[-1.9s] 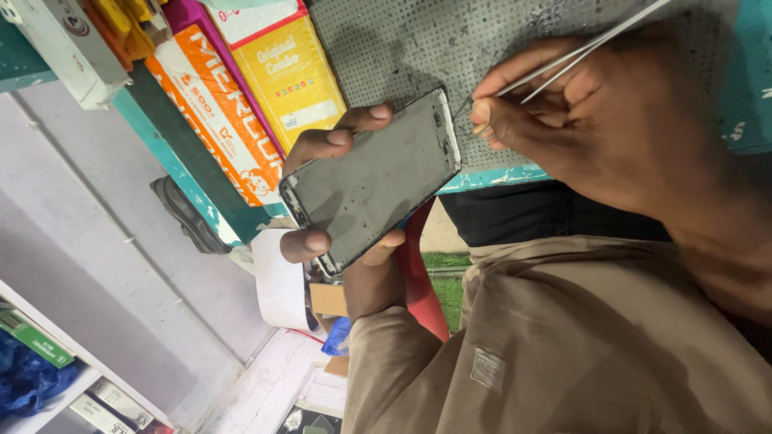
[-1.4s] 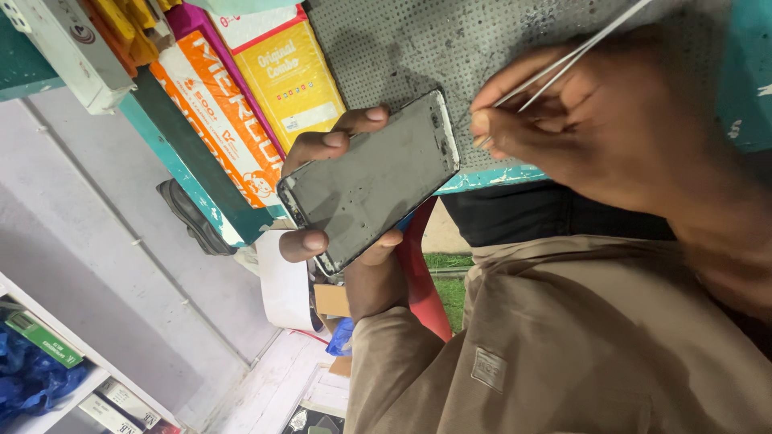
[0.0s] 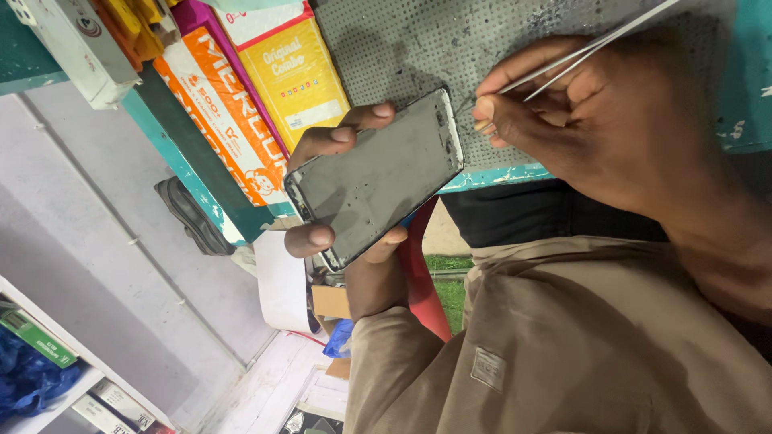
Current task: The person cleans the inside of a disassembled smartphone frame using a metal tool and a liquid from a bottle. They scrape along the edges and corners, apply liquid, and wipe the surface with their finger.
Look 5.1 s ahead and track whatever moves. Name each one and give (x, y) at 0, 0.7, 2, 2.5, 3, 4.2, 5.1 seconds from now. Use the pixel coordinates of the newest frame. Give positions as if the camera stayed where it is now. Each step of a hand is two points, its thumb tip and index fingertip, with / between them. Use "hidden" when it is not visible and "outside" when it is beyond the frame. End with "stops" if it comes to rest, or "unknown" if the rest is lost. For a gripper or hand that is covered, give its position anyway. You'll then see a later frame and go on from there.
disassembled smartphone frame: (375, 177) (372, 184) (371, 183) (372, 184) (373, 185) (342, 201) (310, 253)
metal tweezers: (579, 54) (579, 51) (568, 59) (570, 60) (572, 60) (579, 91) (672, 43)
left hand: (414, 238)/(337, 221) (413, 239)/(337, 235) (412, 240)/(334, 224) (410, 243)/(337, 161) (418, 239)/(335, 228) (409, 256)/(313, 252) (344, 317)/(250, 269)
right hand: (485, 110)/(486, 94) (488, 117)/(487, 101) (495, 125)/(496, 107) (487, 122)/(492, 105) (484, 123)/(486, 105) (461, 143)/(470, 105) (597, 161)/(671, 27)

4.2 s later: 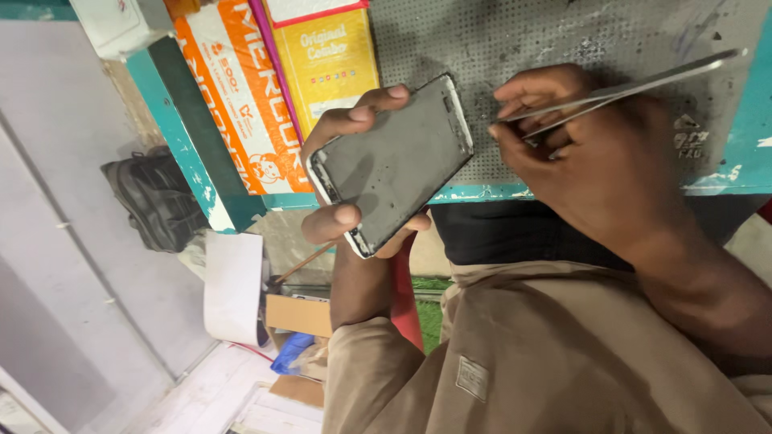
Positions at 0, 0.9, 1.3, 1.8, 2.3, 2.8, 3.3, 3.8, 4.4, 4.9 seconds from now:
disassembled smartphone frame: (392, 165) (350, 213) (353, 213) (387, 209) (379, 225) (417, 217) (384, 201) (375, 194) (389, 180) (401, 161)
metal tweezers: (615, 93) (682, 70) (643, 52) outside outside outside outside outside (672, 124) (654, 189)
left hand: (444, 228)/(357, 209) (369, 285)/(284, 222) (372, 282)/(287, 236) (353, 261)/(364, 168) (408, 287)/(337, 253) (407, 277)/(412, 187) (385, 264)/(364, 170) (406, 259)/(326, 236) (421, 232)/(350, 214) (423, 210)/(351, 201)
right hand: (496, 135)/(514, 99) (603, 168)/(678, 60) (639, 161)/(672, 69) (538, 168)/(542, 139) (489, 155)/(501, 151) (494, 151)/(504, 154) (494, 174)/(504, 167) (561, 120)/(580, 98) (652, 90)/(679, 67) (603, 214)/(605, 188)

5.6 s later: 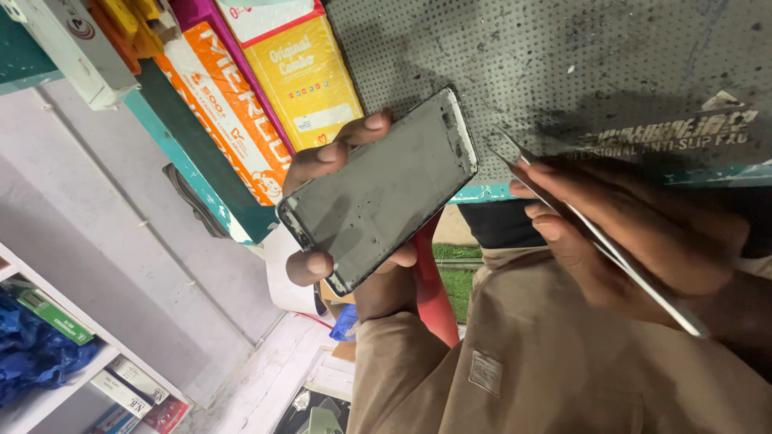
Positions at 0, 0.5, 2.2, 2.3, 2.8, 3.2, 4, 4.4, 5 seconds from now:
disassembled smartphone frame: (378, 190) (386, 191) (327, 258) (319, 269) (298, 286) (297, 275) (323, 265) stops
metal tweezers: (600, 235) (571, 231) (429, 291) stops
dark bottle with yellow and white label: hidden hidden hidden hidden outside (559, 28) (525, 68) (532, 66) (522, 79)
left hand: (408, 263)/(322, 226) (325, 279)/(344, 133) (324, 316)/(252, 202) (323, 321)/(246, 223) (314, 338)/(216, 244) (322, 329)/(218, 239) (365, 311)/(246, 243) (375, 314)/(242, 248) (373, 314)/(239, 249)
right hand: (551, 220)/(554, 178) (532, 209)/(531, 179) unknown

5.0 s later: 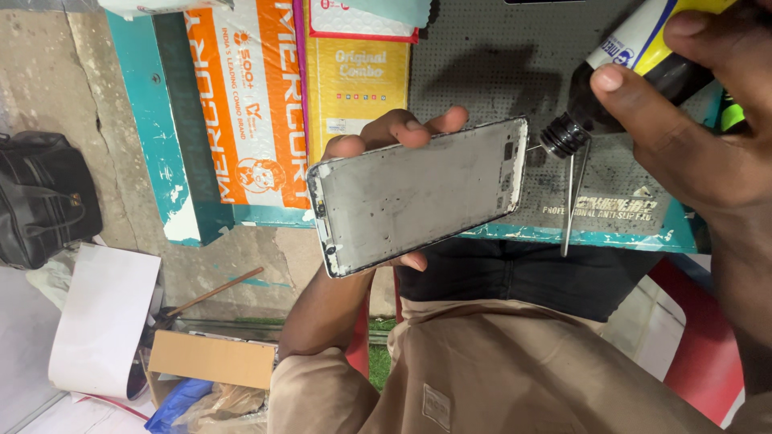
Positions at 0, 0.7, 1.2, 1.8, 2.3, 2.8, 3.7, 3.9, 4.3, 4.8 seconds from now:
disassembled smartphone frame: (419, 195) (413, 188) (405, 181) (398, 174) (406, 181) (419, 197) (425, 199) (425, 200) (415, 198) (469, 173)
dark bottle with yellow and white label: (642, 60) (632, 76) (623, 82) (617, 85) (615, 82) (624, 74) (655, 57) (658, 55) (655, 53) hidden
left hand: (426, 265)/(353, 146) (426, 260)/(351, 146) (420, 256)/(343, 145) (418, 252)/(333, 143) (423, 256)/(341, 146) (426, 269)/(355, 150) (426, 271)/(369, 151) (426, 271)/(365, 151) (422, 267)/(355, 146) (497, 229)/(448, 122)
right hand: (620, 93)/(600, 89) (610, 112)/(595, 105) (606, 120)/(589, 120) (602, 123)/(575, 129) (598, 122)/(575, 119) (609, 100)/(594, 96) (635, 82)/(623, 63) (637, 89)/(618, 66) (654, 88)/(647, 59) (681, 71)/(689, 31)

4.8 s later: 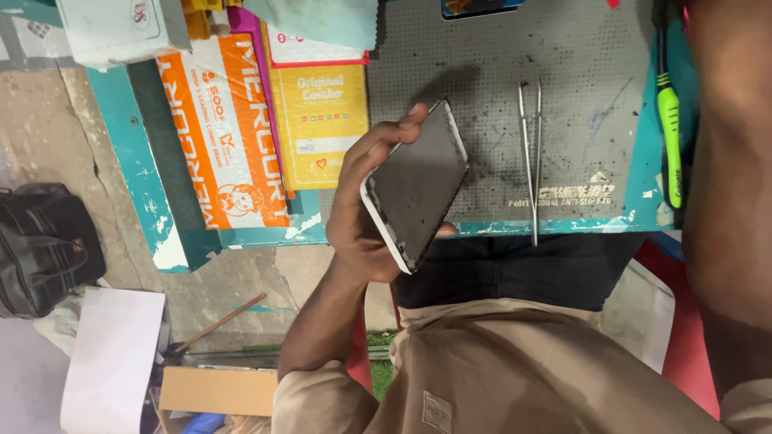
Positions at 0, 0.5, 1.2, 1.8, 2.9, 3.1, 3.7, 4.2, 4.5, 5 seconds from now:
metal tweezers: (532, 162) (532, 162) (641, 208) (612, 209) (547, 234) (542, 236) (545, 233) (511, 235) (524, 237) (533, 227)
left hand: (455, 233)/(382, 144) (457, 223)/(352, 144) (456, 231)/(382, 208) (452, 229)/(385, 199) (383, 209)/(390, 128) (338, 208)/(400, 126) (363, 214)/(405, 134) (409, 207)/(408, 129) (394, 204)/(403, 129) (379, 202)/(402, 123)
right hand: (615, 64)/(614, 28) (603, 131)/(624, 71) (665, 214)/(645, 202) (560, 192)/(572, 170) (513, 226)/(520, 202) (507, 232)/(517, 209) (505, 226)/(519, 203) (490, 227)/(498, 206) (496, 226)/(503, 210) (494, 216)/(502, 188)

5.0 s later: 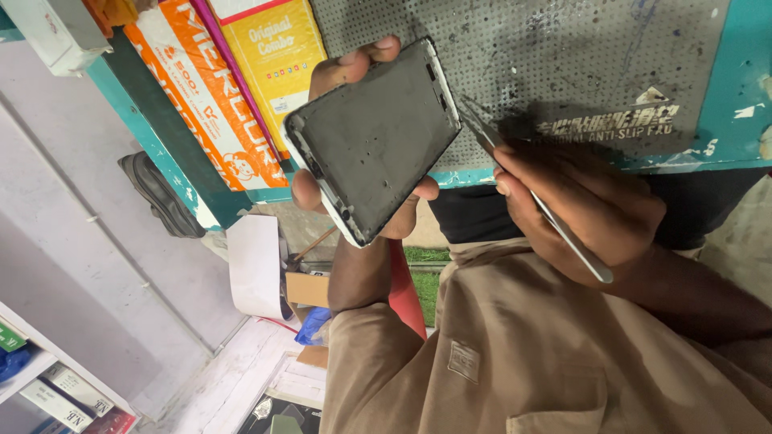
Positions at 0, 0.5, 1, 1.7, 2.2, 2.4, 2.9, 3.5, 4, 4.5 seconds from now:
disassembled smartphone frame: (373, 140) (361, 132) (359, 131) (352, 140) (357, 142) (359, 145) (366, 146) (364, 146) stops
metal tweezers: (533, 195) (525, 188) (514, 183) (523, 193) (516, 170) (506, 150) (512, 158) (531, 119) (527, 118) (524, 138)
left hand: (313, 187)/(352, 65) (321, 186)/(347, 80) (373, 189)/(337, 73) (321, 196)/(333, 64) (407, 189)/(339, 82) (285, 194)/(352, 97) (288, 190)/(358, 88) (296, 187)/(356, 91) (306, 190)/(355, 78) (300, 183)/(354, 89)
right hand: (495, 171)/(497, 137) (485, 166)/(489, 133) (489, 163)/(498, 136) (484, 165)/(485, 133) (479, 147)/(482, 112) (466, 134)/(467, 97) (469, 137)/(472, 106) (478, 100)/(476, 61) (474, 98)/(473, 61) (472, 111)/(473, 78)

